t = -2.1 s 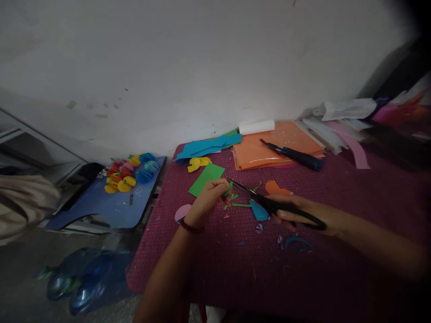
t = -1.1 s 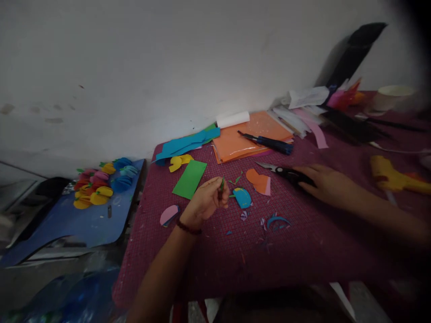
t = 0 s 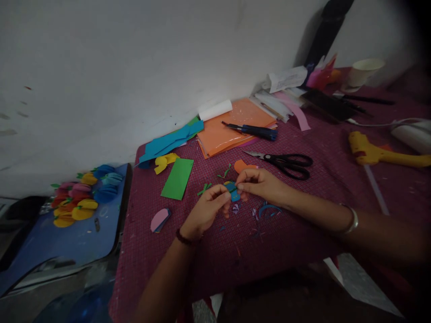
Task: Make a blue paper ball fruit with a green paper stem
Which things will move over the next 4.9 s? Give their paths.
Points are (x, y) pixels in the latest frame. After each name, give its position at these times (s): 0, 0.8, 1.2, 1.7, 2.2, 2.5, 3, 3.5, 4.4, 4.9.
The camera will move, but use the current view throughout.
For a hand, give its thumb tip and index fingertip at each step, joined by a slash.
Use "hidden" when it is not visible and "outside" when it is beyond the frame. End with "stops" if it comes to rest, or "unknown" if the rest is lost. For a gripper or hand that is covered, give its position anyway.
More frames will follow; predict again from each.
small green paper leaf: (232, 188) (232, 193) (231, 190) (230, 193) (231, 191) (237, 197) (234, 194) (229, 191) (232, 190) (227, 189)
left hand: (231, 194)/(228, 201) (228, 192)/(230, 205) (222, 186)/(229, 194) (231, 190)/(226, 199) (225, 191)/(227, 186) (234, 203)/(236, 197) (232, 195)/(228, 194) (232, 194)/(228, 195) (232, 194)/(230, 191) (228, 190)/(224, 194)
right hand: (235, 187)/(239, 187) (235, 189)/(240, 192) (232, 196)/(241, 197) (231, 196)/(237, 203) (234, 194)/(239, 197) (239, 200)/(241, 201) (235, 196)/(241, 196) (232, 198)/(239, 199) (240, 191)/(242, 194) (265, 173)/(262, 171)

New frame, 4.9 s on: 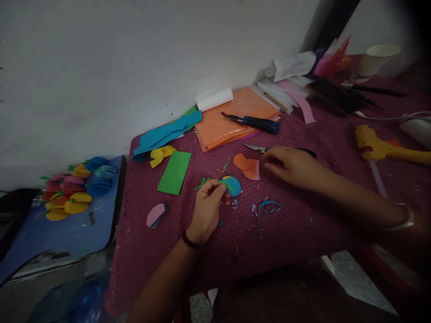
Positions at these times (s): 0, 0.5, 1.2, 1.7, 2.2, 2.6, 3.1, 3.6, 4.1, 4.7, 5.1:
black-handled scissors: (268, 150) (285, 157) (257, 168) (230, 196) (231, 196) (230, 197) (231, 197) stops
small green paper leaf: (226, 185) (219, 183) (213, 183) (201, 181) (204, 182) (204, 183) (205, 184) (205, 185) stops
left hand: (227, 186)/(223, 190) (222, 184)/(217, 185) (212, 182)/(211, 187) (200, 177)/(197, 184) (203, 180)/(199, 187) (204, 181)/(200, 187) (204, 181)/(200, 187) stops
right hand: (266, 169)/(262, 166) (301, 165)/(291, 152) (257, 192)/(244, 165) (232, 209)/(222, 198) (231, 207)/(225, 199) (231, 207)/(229, 203) (234, 207)/(234, 205) (235, 207)/(229, 201) stops

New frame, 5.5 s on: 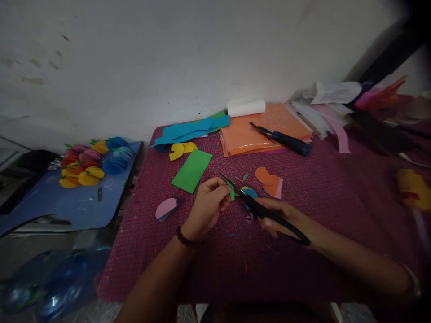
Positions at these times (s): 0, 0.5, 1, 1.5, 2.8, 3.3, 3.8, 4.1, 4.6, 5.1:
black-handled scissors: (260, 209) (260, 210) (260, 211) (269, 207) (305, 168) stops
small green paper leaf: (232, 191) (231, 192) (231, 192) (232, 191) (249, 201) (251, 199) (250, 200) (252, 201) (240, 190) (280, 209)
left hand: (232, 188)/(226, 193) (231, 189)/(225, 192) (231, 188)/(225, 193) (234, 186)/(227, 191) (253, 205)/(248, 203) (249, 196)/(245, 200) (237, 184)/(238, 197) (248, 194)/(243, 196) (236, 184)/(231, 190) (279, 204)/(271, 205)
right hand: (259, 223)/(250, 215) (260, 223)/(256, 219) (258, 221)/(255, 220) (261, 215)/(250, 197) (254, 203)/(256, 205) (255, 202)/(263, 207) (255, 202)/(262, 206) (254, 202)/(262, 207) (303, 216)/(292, 213) (331, 230)/(318, 228)

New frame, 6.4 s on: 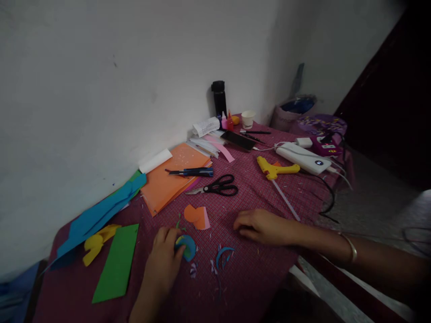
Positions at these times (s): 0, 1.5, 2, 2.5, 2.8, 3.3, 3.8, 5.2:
red pencil: hidden (177, 175) (177, 175) (185, 168) (198, 217) (202, 223) (204, 225) (202, 221)
dark blue long-nosed lighter: (194, 172) (196, 172) (192, 157) (198, 160) stops
left hand: (181, 244)/(184, 238) (186, 264)/(191, 251) (191, 268)/(190, 251) (190, 275)/(192, 257) (191, 276)/(193, 255) (192, 274)/(193, 252) (192, 273)/(193, 252) (186, 284)/(191, 262)
right hand: (243, 231)/(237, 234) (208, 157)/(203, 158) (191, 164)/(194, 160) (178, 186)/(178, 190) (179, 233)/(182, 243) (184, 235)/(189, 242) (185, 237)/(191, 244) (186, 239)/(191, 248)

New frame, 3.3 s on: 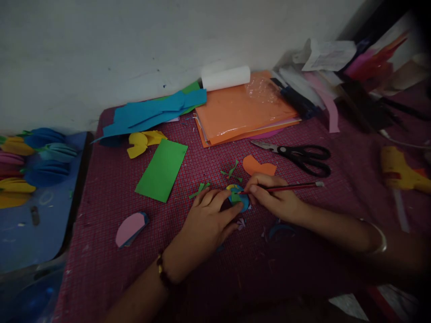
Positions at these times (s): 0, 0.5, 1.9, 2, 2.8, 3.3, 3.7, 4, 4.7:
left hand: (237, 224)/(245, 206) (237, 223)/(245, 206) (229, 229)/(241, 214) stops
right hand: (249, 187)/(251, 196) (247, 189)/(250, 199) (252, 193)/(255, 205) (251, 191)/(254, 203) (249, 190)/(253, 201) (250, 189)/(251, 199) (251, 188)/(252, 195) (251, 195)/(252, 201) (253, 195)/(253, 200)

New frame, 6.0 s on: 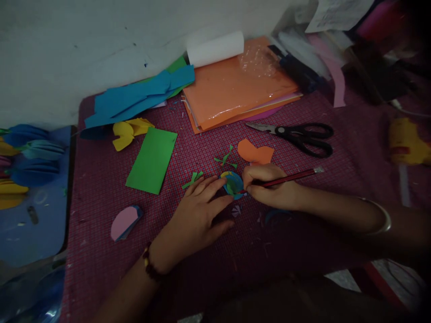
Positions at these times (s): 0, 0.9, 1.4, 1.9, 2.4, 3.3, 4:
small green paper leaf: (231, 188) (231, 191) (235, 195) (233, 193) (234, 191) (235, 199) (233, 181)
red pencil: (283, 179) (299, 167) (281, 183) (325, 149) (269, 67) stops
left hand: (230, 221)/(234, 201) (233, 215)/(237, 205) (230, 213)/(236, 203) (228, 211)/(238, 200) (221, 200)/(227, 198) (240, 217)/(231, 213) (232, 195)/(235, 200)
right hand: (251, 185)/(251, 192) (261, 179)/(264, 181) (256, 191)/(257, 195) (283, 144)/(280, 144) (240, 184)/(237, 181) (238, 210)/(244, 205) (241, 190)/(239, 195)

